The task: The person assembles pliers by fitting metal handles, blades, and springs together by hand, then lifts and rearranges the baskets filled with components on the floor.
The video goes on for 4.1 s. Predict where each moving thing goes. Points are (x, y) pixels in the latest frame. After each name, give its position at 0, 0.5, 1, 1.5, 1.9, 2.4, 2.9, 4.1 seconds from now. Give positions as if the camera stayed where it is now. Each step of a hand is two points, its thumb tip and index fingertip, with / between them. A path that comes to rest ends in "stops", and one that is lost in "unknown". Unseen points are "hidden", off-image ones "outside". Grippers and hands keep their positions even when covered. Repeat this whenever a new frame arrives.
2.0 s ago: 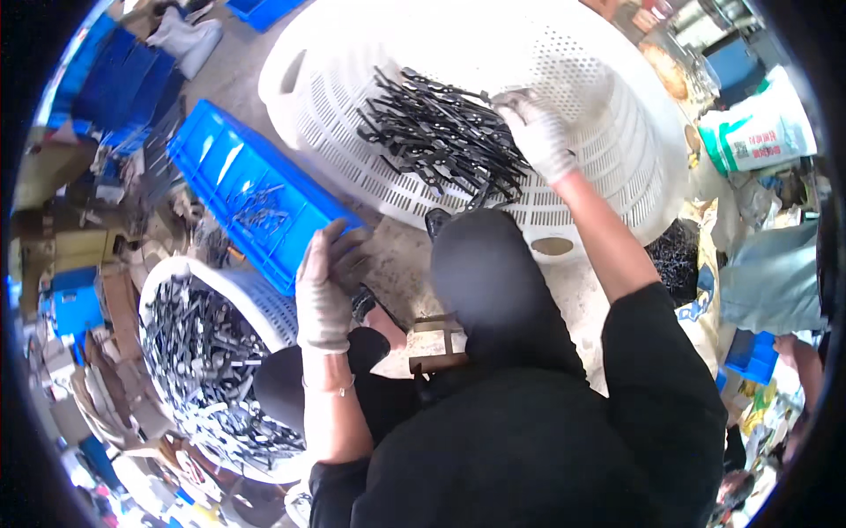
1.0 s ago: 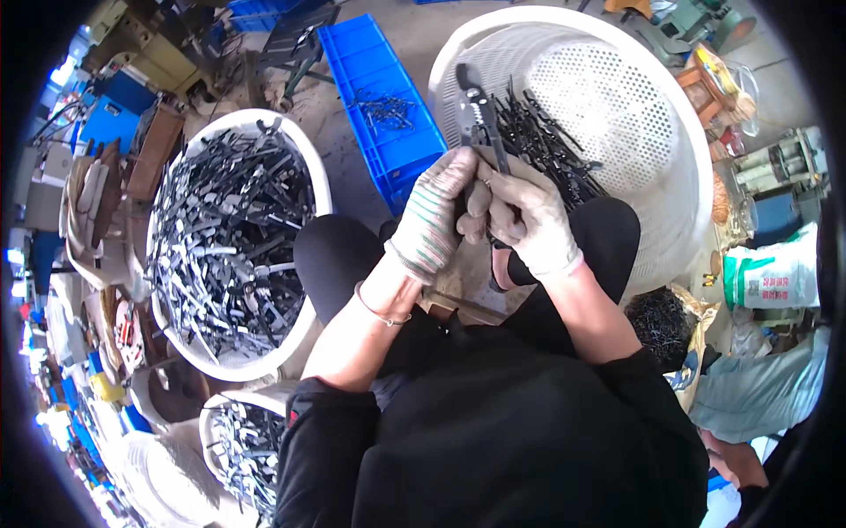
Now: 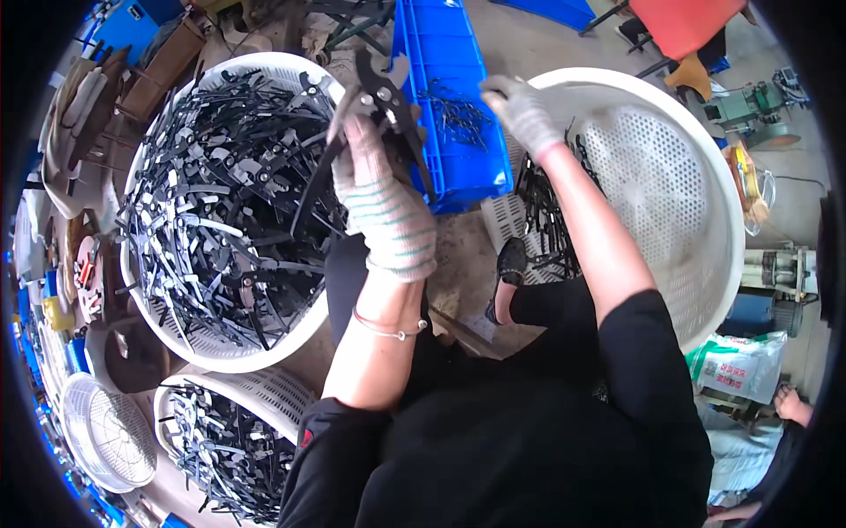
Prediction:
black and silver metal pliers: (377, 106) (410, 128) (436, 143) (443, 130) (479, 137) (496, 155) (470, 181) (456, 170)
small wire spring: hidden hidden hidden hidden hidden hidden (538, 143) (499, 129)
left hand: (352, 116)/(371, 91) (371, 126)/(400, 105) (404, 132)/(427, 121) (408, 120)/(436, 113) (452, 119)/(465, 120) (443, 136)/(479, 139) (438, 166)/(455, 158) (419, 165)/(436, 153)
right hand: (487, 89)/(485, 81) (453, 87)/(448, 86) (459, 91)/(456, 89) (462, 68)/(457, 62) (516, 86)/(507, 85) (578, 123)/(559, 117) (543, 157)/(541, 149) (498, 133)/(502, 132)

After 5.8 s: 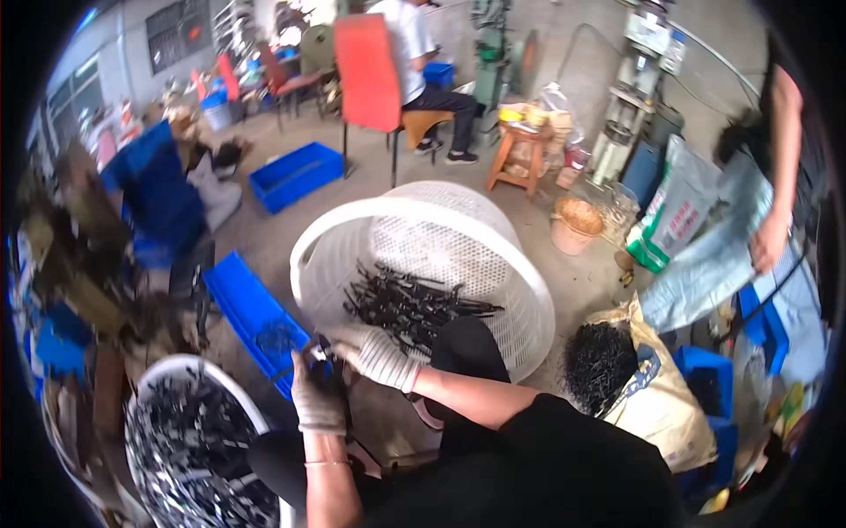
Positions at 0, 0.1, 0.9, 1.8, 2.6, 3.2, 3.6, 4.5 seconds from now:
black and silver metal pliers: (321, 356) (325, 354) (354, 379) hidden hidden hidden hidden hidden
black and silver metal pliers: hidden hidden hidden hidden (459, 291) (403, 276) (286, 338) (232, 359)
left hand: (293, 351)/(317, 336) (302, 355)/(323, 346) (324, 358)/(353, 355) (180, 395)/(191, 382) (270, 339)/(281, 339) (302, 330)/(337, 336) (295, 372)/(301, 364) (221, 362)/(240, 351)
right hand: (337, 347)/(324, 330) (337, 349)/(319, 337) (365, 376)/(342, 372) (388, 292)/(373, 279) (436, 298)/(437, 296) (409, 285)/(404, 279) (320, 366)/(311, 364) (274, 376)/(283, 392)

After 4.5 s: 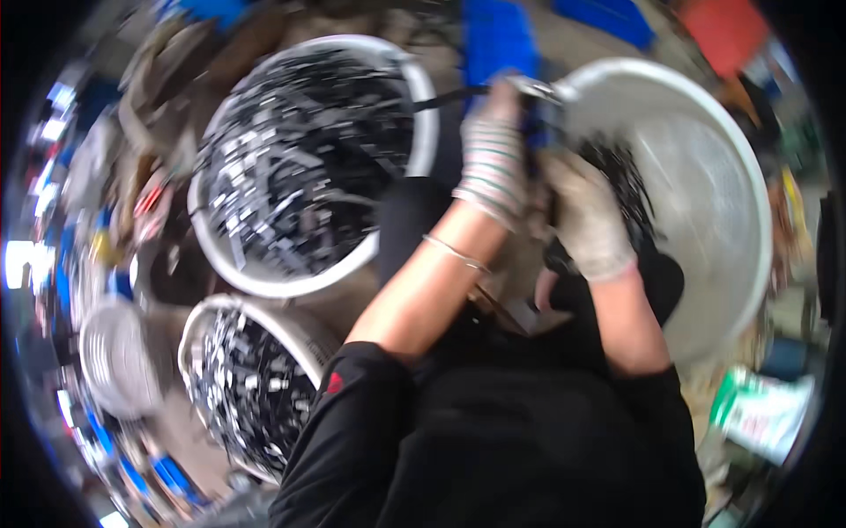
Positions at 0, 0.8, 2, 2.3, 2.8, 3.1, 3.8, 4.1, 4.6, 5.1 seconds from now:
black and silver metal pliers: (529, 95) (564, 104) (514, 114) (475, 99) (479, 119) (471, 87) (529, 105) (573, 138) (583, 150) (590, 163)
small wire spring: hidden hidden hidden hidden hidden hidden (542, 223) (610, 177) (614, 158) (610, 163)
left hand: (510, 84)/(537, 96) (541, 91)/(557, 107) (493, 100)/(509, 104) (458, 90)/(481, 83) (441, 90)/(469, 89) (436, 91)/(468, 83) (491, 84)/(521, 94) (525, 105)/(558, 125) (544, 113)/(576, 134) (556, 124)/(581, 145)
right hand: (562, 156)/(549, 177) (595, 99)/(591, 86) (580, 97)/(574, 91) (603, 154)/(598, 147) (530, 269)/(528, 266) (500, 265)/(499, 267) (548, 206)/(542, 205) (614, 181)/(608, 177) (622, 167)/(617, 159) (613, 170)/(612, 154)

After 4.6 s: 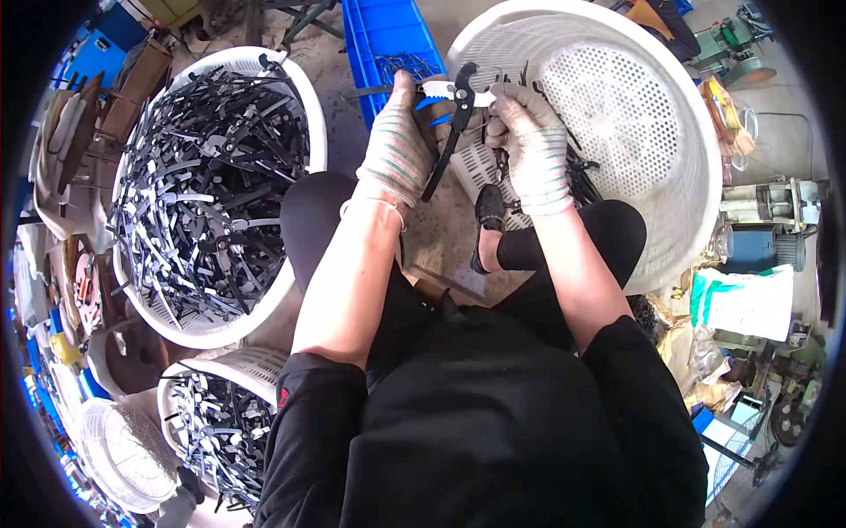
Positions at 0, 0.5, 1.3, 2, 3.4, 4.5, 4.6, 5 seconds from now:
black and silver metal pliers: (456, 98) (467, 108) (464, 127) (420, 76) hidden hidden hidden hidden
black and silver metal pliers: hidden hidden hidden hidden (508, 155) (551, 77) (535, 90) (366, 35)
left hand: (401, 73)/(444, 84) (417, 80)/(453, 93) (442, 96)/(459, 108) (353, 75)/(377, 67) (442, 95)/(444, 104) (496, 118)/(491, 132) (476, 122)/(471, 132) (384, 39)/(368, 28)
right hand: (503, 102)/(496, 95) (494, 109)/(489, 92) (479, 137)/(478, 131) (605, 90)/(579, 67) (517, 150)/(505, 157) (574, 130)/(558, 151) (579, 135)/(564, 162) (482, 22)/(471, 56)

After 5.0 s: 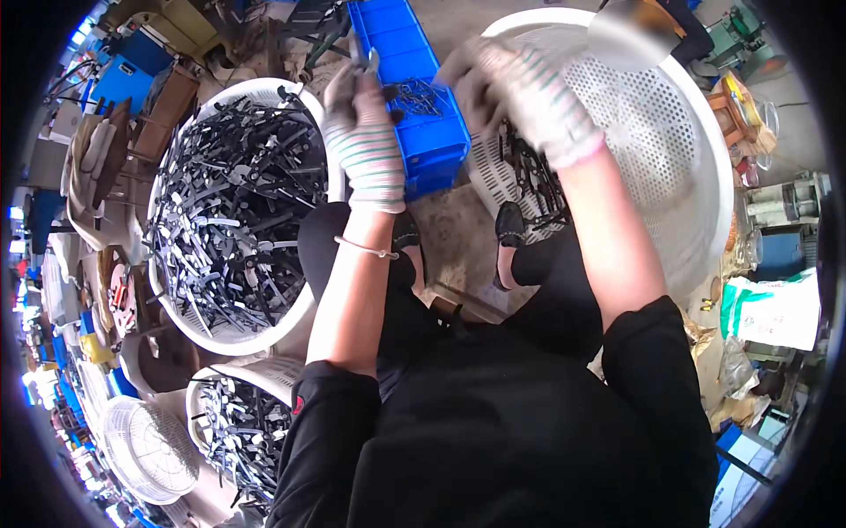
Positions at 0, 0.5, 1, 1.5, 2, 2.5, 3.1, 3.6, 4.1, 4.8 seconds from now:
black and silver metal pliers: (364, 77) (329, 98) (350, 109) (378, 112) (407, 105) (420, 108) (423, 132) (445, 146) (274, 107) hidden
small wire spring: hidden hidden hidden (434, 72) (446, 94) (445, 79) (421, 119) hidden hidden hidden
left hand: (378, 80)/(366, 69) (321, 94)/(321, 88) (327, 99)/(340, 93) (343, 105)/(364, 98) (360, 98)/(394, 93) (375, 99)/(409, 94) (388, 106)/(421, 104) (411, 114)/(438, 120) (237, 145)/(260, 117) (361, 105)/(385, 98)
right hand: (464, 55)/(460, 88) (438, 85)/(441, 82) (444, 71)/(447, 70) (439, 65)/(441, 66) (449, 88)/(436, 84) (447, 95)/(449, 79) (439, 122)/(416, 107) (451, 144)/(430, 135) (552, 78)/(540, 56) (604, 195)/(606, 196)

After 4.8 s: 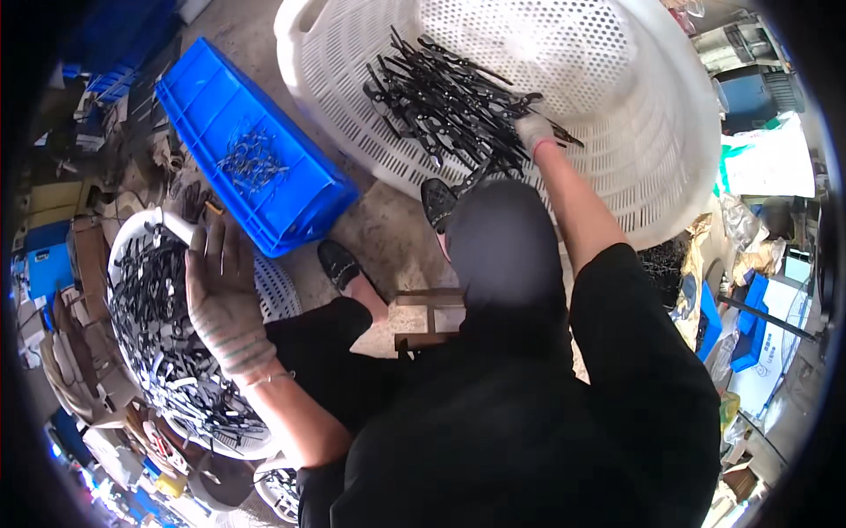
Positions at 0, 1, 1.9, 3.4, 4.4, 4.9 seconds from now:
black and silver metal pliers: (526, 106) (543, 98) (343, 140) (181, 221) (209, 257) (216, 280)
closed dark metal pliers: hidden hidden (243, 215) (239, 131) stops
left hand: (190, 253)/(206, 221) (226, 244)/(245, 218) (212, 269)/(208, 269) (159, 336)/(186, 273) (182, 279)/(185, 249) (197, 278)/(211, 266)
right hand: (521, 119)/(524, 119) (563, 99)/(561, 107) (407, 146)/(398, 157) (295, 220)/(294, 257) (260, 171)/(265, 170) (235, 204)/(246, 192)

